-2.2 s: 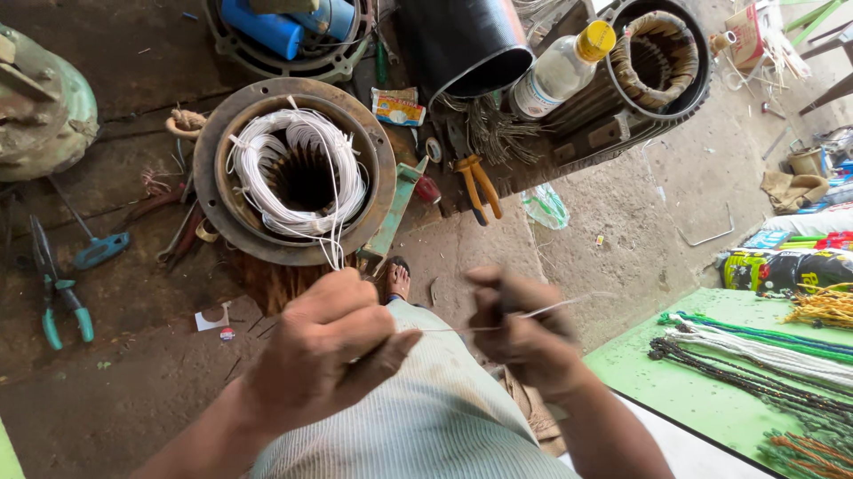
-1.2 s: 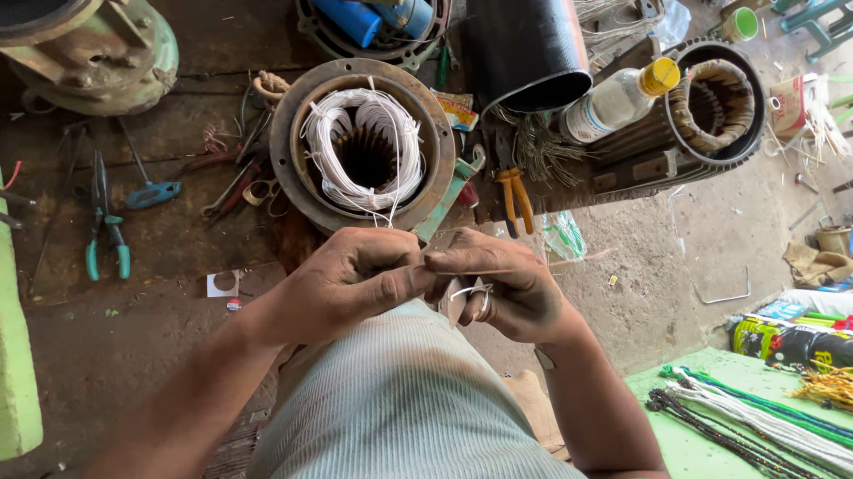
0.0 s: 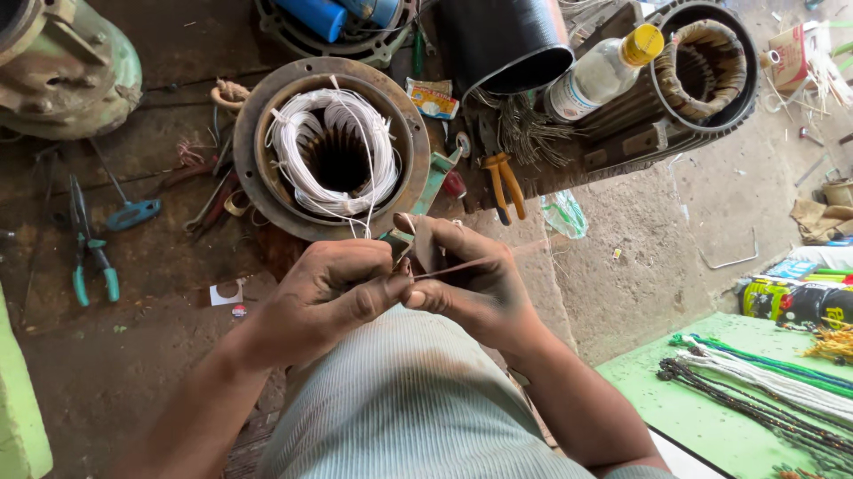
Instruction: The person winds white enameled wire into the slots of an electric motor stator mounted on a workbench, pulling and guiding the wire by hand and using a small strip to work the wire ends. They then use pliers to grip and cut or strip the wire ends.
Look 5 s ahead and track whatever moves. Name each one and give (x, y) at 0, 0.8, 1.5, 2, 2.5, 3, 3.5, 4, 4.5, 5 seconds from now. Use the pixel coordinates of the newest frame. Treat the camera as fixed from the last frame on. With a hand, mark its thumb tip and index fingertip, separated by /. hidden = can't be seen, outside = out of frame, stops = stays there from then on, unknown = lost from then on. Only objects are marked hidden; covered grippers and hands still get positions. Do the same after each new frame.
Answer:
small metal scraper blade: (426, 250) (485, 316) (419, 271) (427, 296) (549, 295) (451, 283) (586, 257) (467, 260) (563, 176) (471, 273)
white winding wire leads: (367, 229) (337, 218) (312, 219) (321, 237) (326, 231) (337, 235) (352, 223) (374, 217) (367, 217) (373, 223)
left hand: (397, 292)/(370, 309) (359, 293)/(324, 314) (373, 292)/(366, 293) (388, 304)/(371, 313) (414, 301)/(369, 321) (403, 288)/(367, 313) (421, 321)/(388, 314) (450, 304)/(422, 304) (424, 292)/(388, 303) (433, 290)/(414, 298)
right hand: (415, 295)/(410, 214) (523, 334)/(500, 295) (439, 308)/(398, 276) (453, 330)/(420, 297) (555, 324)/(515, 267) (476, 321)/(439, 290) (619, 255)/(605, 232) (478, 296)/(448, 247) (592, 228)/(565, 205) (495, 291)/(445, 252)

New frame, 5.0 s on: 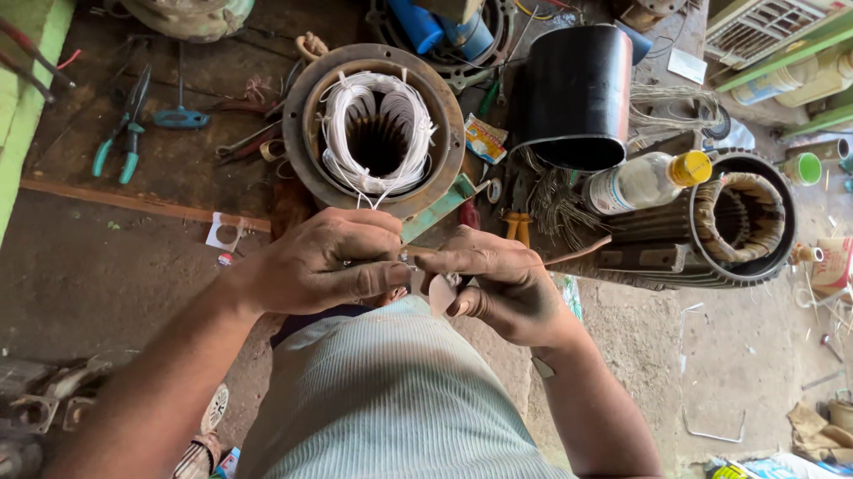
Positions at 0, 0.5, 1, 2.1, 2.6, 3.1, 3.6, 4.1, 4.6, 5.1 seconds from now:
small metal scraper blade: (441, 290) (532, 298) (418, 305) (447, 291) (505, 345) (435, 340) (642, 326) (372, 297) (385, 220) (418, 246)
white winding wire leads: (373, 202) (365, 204) (363, 202) (356, 208) (344, 203) (351, 203) (323, 194) (234, 181) (359, 214) (394, 204)
left hand: (398, 284)/(380, 292) (379, 288)/(326, 282) (377, 291)/(359, 283) (380, 304)/(367, 297) (376, 329)/(347, 310) (375, 303)/(353, 291) (264, 196)/(280, 223) (139, 157)/(161, 172) (332, 251)/(349, 251) (392, 252)/(402, 253)
right hand: (455, 317)/(427, 261) (520, 320)/(508, 281) (430, 332)/(426, 289) (441, 341)/(448, 281) (492, 373)/(484, 313) (426, 376)/(422, 314) (637, 334)/(624, 309) (333, 282)/(332, 237) (414, 255)/(385, 198) (433, 281)/(400, 227)

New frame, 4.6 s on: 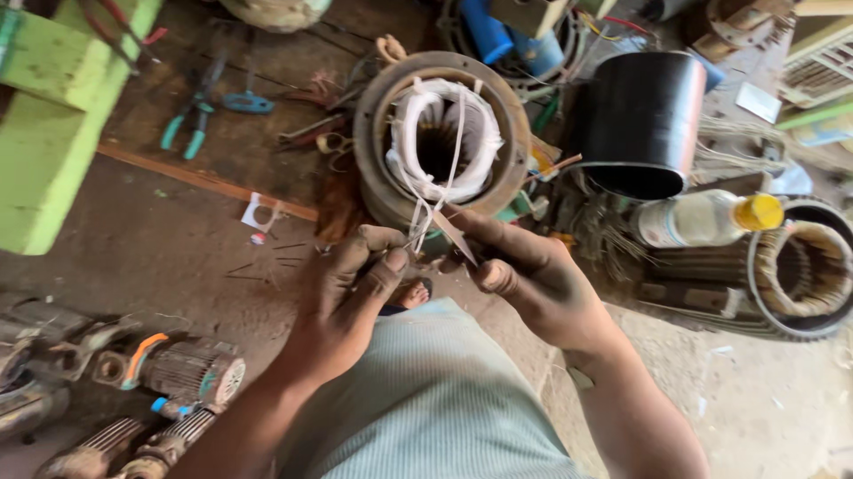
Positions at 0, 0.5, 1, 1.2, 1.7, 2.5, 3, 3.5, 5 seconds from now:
small metal scraper blade: (453, 236) (481, 265) (755, 277) (535, 341) (452, 278) (457, 296) (619, 385) (483, 288) (552, 188)
white winding wire leads: (426, 226) (457, 220) (427, 222) (427, 215) (410, 219) (404, 223) (410, 225) (423, 233) (262, 145)
left hand: (396, 259)/(410, 261) (454, 268)/(460, 269) (424, 242)/(423, 239) (425, 247)/(424, 234) (420, 275)/(432, 267) (421, 287)/(421, 288) (416, 286)/(439, 276) (452, 322)/(461, 310) (70, 173)/(97, 167)
right hand: (481, 276)/(454, 213) (495, 304)/(462, 243) (677, 296)/(679, 258) (567, 361)/(548, 310) (461, 317)/(439, 276) (460, 343)/(442, 294) (636, 388)/(625, 349) (488, 317)/(470, 275) (555, 205)/(556, 180)

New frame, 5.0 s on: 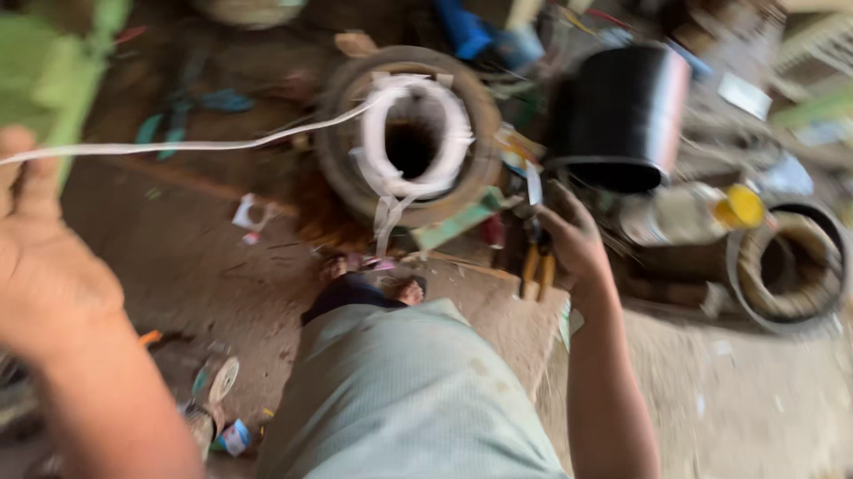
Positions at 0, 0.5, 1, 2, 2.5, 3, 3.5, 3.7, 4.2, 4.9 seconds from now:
white winding wire leads: (227, 144) (198, 196) (279, 202) (332, 171) (448, 280) (409, 299) (414, 304) (414, 308) (419, 304) (412, 306)
black sleeved cable leads: hidden hidden (380, 259) (360, 296) (348, 319) (356, 314) (364, 312) stops
left hand: (13, 173)/(45, 167) outside (371, 283)/(371, 253) (324, 358)/(351, 330) (351, 362)/(353, 368) (356, 375)/(365, 367) (362, 369)/(373, 366) (365, 373)/(372, 366) (372, 374)/(372, 366) (364, 374)/(369, 363)
right hand: (535, 200)/(538, 175) (532, 177)/(545, 150) (491, 287)/(488, 275) (213, 262)/(167, 213) (466, 399)/(462, 381) (373, 411)/(362, 402) (359, 424)/(361, 413) (347, 431)/(353, 419) (391, 378)/(396, 380) (378, 403)/(383, 403)

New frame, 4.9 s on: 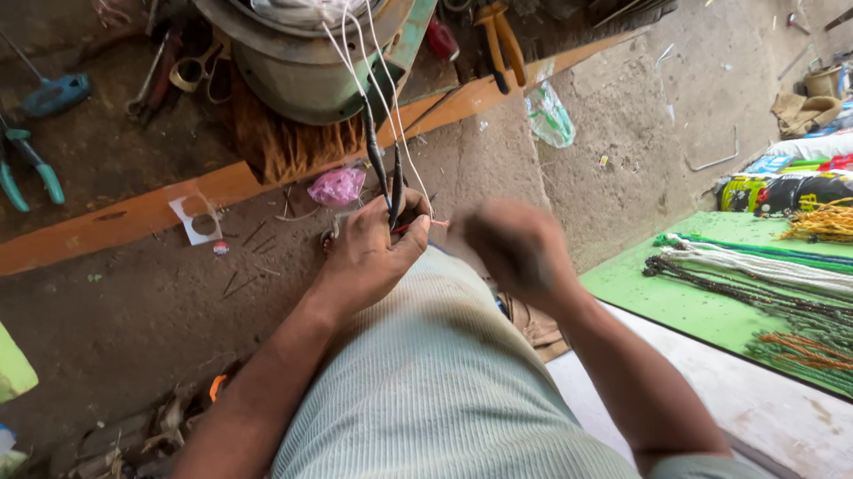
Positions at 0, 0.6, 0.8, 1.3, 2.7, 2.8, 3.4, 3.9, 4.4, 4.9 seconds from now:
white winding wire leads: (411, 162) (407, 165) (409, 161) (405, 162) (394, 163) (394, 159) (387, 160) stops
right hand: (457, 236)/(459, 236) (439, 256)/(437, 262) (453, 226)/(459, 235) (436, 242)/(439, 256) (440, 224)/(439, 230) (432, 248)/(431, 265) (473, 237)/(464, 253) (428, 257)/(435, 224) (438, 245)/(436, 239) (439, 222)/(437, 221)

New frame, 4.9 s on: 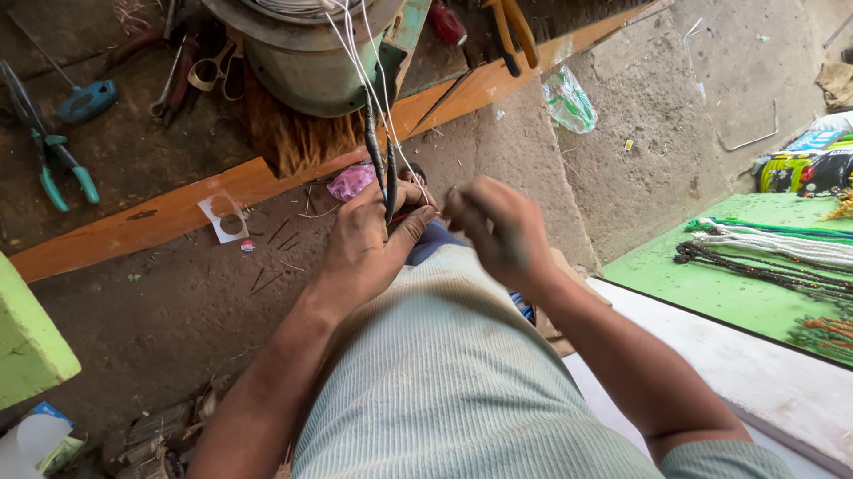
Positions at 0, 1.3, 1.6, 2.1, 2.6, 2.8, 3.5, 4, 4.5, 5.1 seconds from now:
teal-handled long-nose pliers: (48, 140) (48, 140) (48, 140) (48, 140) (48, 140) (48, 140) (48, 140) (48, 140) (23, 154) (365, 257)
orange-handled cutting pliers: (507, 13) (507, 13) (507, 13) (507, 13) (507, 13) (507, 13) (507, 13) (507, 13) (507, 13) (571, 36)
white winding wire leads: (399, 149) (401, 154) (401, 153) (402, 150) (406, 150) (401, 153) (396, 148) (361, 81) stops
black sleeved cable leads: (382, 162) (388, 162) (389, 162) (390, 163) (389, 164) (390, 164) (391, 158) (360, 133) stops
left hand: (435, 213)/(427, 206) (434, 207)/(424, 203) (433, 204)/(425, 202) (435, 203)/(427, 194) (437, 204)/(429, 199) (436, 205)/(428, 199) (432, 202)/(424, 196) (309, 169)/(297, 151) (41, 131)/(28, 146) (379, 267)/(377, 272)
right hand: (449, 206)/(448, 206) (466, 224)/(465, 191) (446, 223)/(447, 203) (461, 199)/(463, 178) (459, 205)/(446, 214) (452, 227)/(453, 192) (447, 219)/(444, 202) (434, 206)/(426, 186) (475, 60)/(509, 26) (564, 76)/(551, 70)

